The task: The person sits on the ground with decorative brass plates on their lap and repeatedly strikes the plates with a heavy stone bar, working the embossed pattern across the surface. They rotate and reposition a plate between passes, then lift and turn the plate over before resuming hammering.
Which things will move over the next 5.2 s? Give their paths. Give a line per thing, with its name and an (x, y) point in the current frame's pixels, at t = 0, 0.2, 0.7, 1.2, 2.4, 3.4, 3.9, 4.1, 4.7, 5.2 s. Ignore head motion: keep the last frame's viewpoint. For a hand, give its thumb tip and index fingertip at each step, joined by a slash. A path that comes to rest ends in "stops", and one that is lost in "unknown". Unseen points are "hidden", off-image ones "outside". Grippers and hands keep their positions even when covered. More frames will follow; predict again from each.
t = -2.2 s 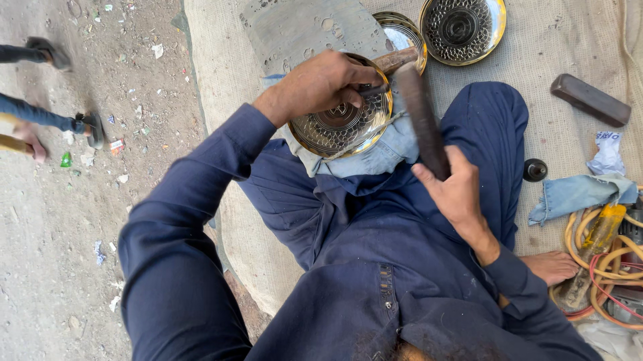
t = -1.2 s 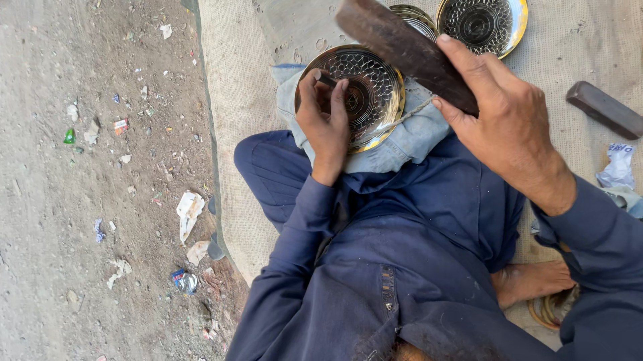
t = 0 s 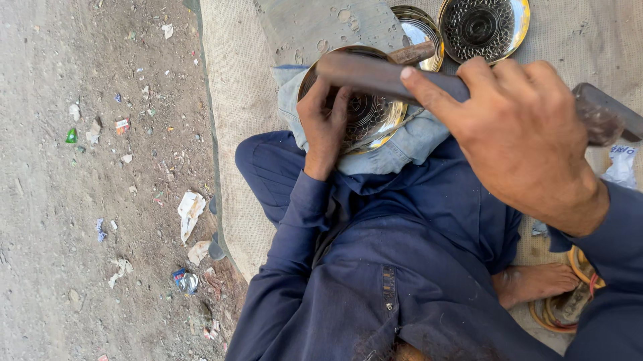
long dark striking bar: (464, 96) (471, 98) (445, 134) (453, 116) (439, 181) (428, 185) (452, 136) (450, 103) (432, 100) (460, 114)
small metal chisel: hidden hidden (363, 85) (360, 80) (386, 121) (380, 123) (345, 80) (343, 80) (311, 92) (285, 101)
left hand: (348, 86)/(341, 79) (357, 87)/(343, 60) (363, 102)/(365, 72) (365, 99)/(364, 69) (373, 129)/(404, 120) (365, 127)/(396, 121) (349, 96)/(346, 64) (346, 96)/(344, 66) (338, 94)/(330, 84) (300, 99)/(276, 88)
right hand: (448, 97)/(397, 65) (447, 123)/(429, 69) (430, 163)/(457, 116) (430, 144)/(467, 90) (427, 202)/(455, 171) (420, 207)/(446, 170) (444, 159)/(467, 115) (441, 130)/(462, 75) (411, 119)/(385, 73) (446, 137)/(470, 92)

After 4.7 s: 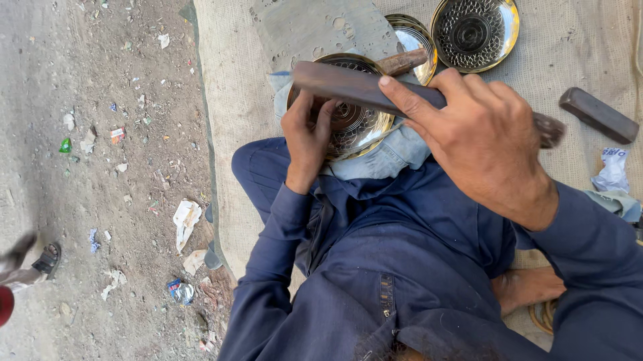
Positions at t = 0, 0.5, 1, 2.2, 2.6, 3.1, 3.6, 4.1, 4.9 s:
long dark striking bar: (427, 103) (455, 118) (468, 130) (455, 122) (445, 147) (471, 141) (447, 117) (447, 115) (449, 135)
small metal chisel: (307, 98) (281, 107) (326, 112) hidden (379, 105) (381, 109) hidden hidden (382, 104)
left hand: (334, 100)/(326, 90) (296, 105)/(273, 94) (339, 114)/(318, 101) (361, 114)/(354, 85) (373, 121)/(388, 96) (374, 121)/(395, 98) (347, 111)/(338, 100) (353, 107)/(345, 80) (373, 116)/(392, 91)
right hand: (407, 123)/(381, 77) (442, 141)/(464, 96) (454, 154)/(478, 121) (444, 140)/(441, 91) (438, 167)/(461, 125) (443, 163)/(475, 125) (425, 136)/(413, 85) (437, 137)/(452, 85) (443, 155)/(469, 116)

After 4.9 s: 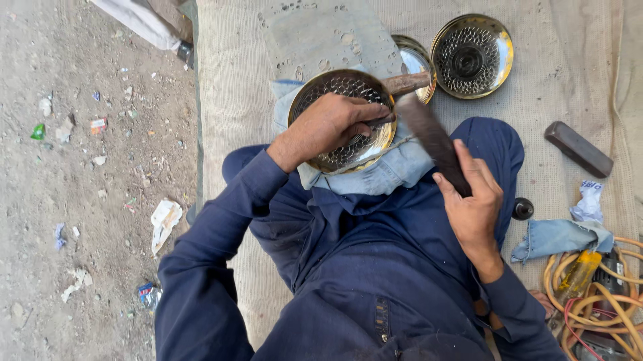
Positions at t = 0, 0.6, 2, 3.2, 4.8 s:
long dark striking bar: (442, 156) (442, 122) (428, 111) (452, 134) (339, 215)
small metal chisel: (381, 120) (356, 106) (315, 126) hidden (312, 210)
left hand: (371, 131)/(392, 109) (359, 121)/(361, 95) (331, 123)/(312, 114) (366, 128)/(372, 98) (319, 223)/(316, 202)
right hand: (436, 176)/(463, 140) (431, 151)/(441, 102) (407, 109)/(356, 90) (440, 169)/(457, 125) unknown

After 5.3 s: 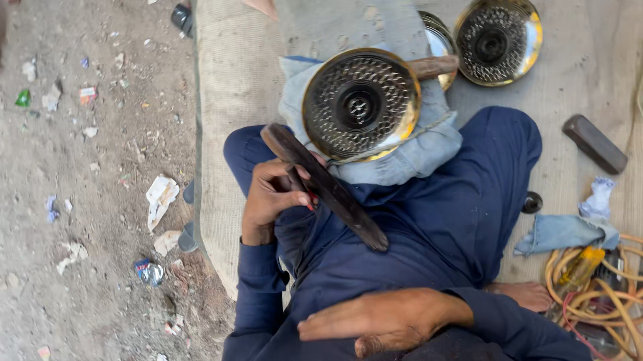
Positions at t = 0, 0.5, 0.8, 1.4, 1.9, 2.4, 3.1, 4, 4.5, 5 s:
long dark striking bar: (325, 187) (384, 163) (446, 161) (458, 153) (480, 127) (464, 104) (473, 97) (484, 111) (472, 133) (458, 179)
small metal chisel: (299, 185) (366, 152) (366, 103) (389, 106) (375, 101) (337, 105) (330, 110) (357, 105) (373, 101) (396, 120)
left hand: (309, 200)/(306, 179) (366, 167)/(372, 134) (368, 119)/(372, 89) (382, 124)/(402, 97) (374, 121)/(384, 90) (353, 111)/(341, 89) (346, 110)/(324, 100) (360, 109)/(347, 106) (378, 120)/(384, 88) (385, 133)/(410, 112)
right hand: (365, 337)/(313, 317) (381, 197)/(392, 163) (423, 187)/(441, 169) (448, 167)/(477, 133) (452, 153)/(478, 112) (448, 123)/(440, 68) (447, 90)/(399, 67) (457, 117)/(418, 81) (462, 161)/(478, 112) (434, 199)/(479, 163)

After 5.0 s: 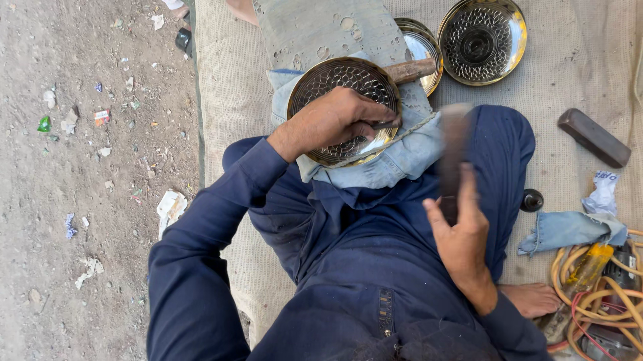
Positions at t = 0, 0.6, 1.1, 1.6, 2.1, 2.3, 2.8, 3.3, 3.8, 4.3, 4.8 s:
long dark striking bar: (451, 178) (440, 191) (426, 188) (443, 148) (427, 102) (423, 102) (427, 110) (457, 125) (430, 184) (432, 195) (480, 181)
small metal chisel: (385, 123) (383, 119) (381, 130) (372, 113) (333, 102) (324, 105) (332, 107) (357, 108) (378, 128) (375, 130) hidden
left hand: (375, 137)/(398, 115) (372, 133)/(392, 112) (368, 139)/(395, 126) (364, 126)/(381, 104) (342, 114)/(337, 88) (335, 112)/(322, 93) (340, 118)/(332, 93) (356, 124)/(359, 96) (368, 135)/(390, 119) (369, 136)/(394, 123) outside
right hand: (429, 199)/(470, 162) (421, 211)/(447, 183) (410, 210)/(439, 178) (416, 175)/(445, 136) (413, 119)/(423, 55) (410, 120)/(392, 55) (418, 131)/(417, 68) (429, 153)/(463, 93) (416, 204)/(450, 170) (417, 215)/(441, 183) (459, 189)/(466, 188)

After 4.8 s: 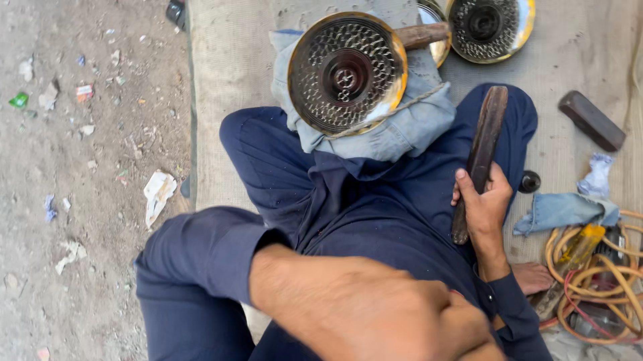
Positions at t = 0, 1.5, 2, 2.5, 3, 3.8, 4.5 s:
long dark striking bar: (479, 162) (431, 89) (404, 70) (451, 79) (461, 75) (452, 139) (456, 104)
small metal chisel: hidden (287, 39) (302, 91) (328, 81) (324, 94) (391, 90) (376, 74)
left hand: outside/(465, 348) (312, 48)/(297, 34) (324, 88)/(308, 76) (343, 85)/(323, 64) (341, 87)/(318, 71) (380, 100)/(404, 76) (372, 92)/(382, 61)
right hand: (458, 170)/(466, 170) (403, 116)/(409, 101) (388, 103)/(413, 49) (435, 110)/(458, 52) (431, 77)/(375, 36) (437, 157)/(480, 118) (441, 132)/(476, 79)

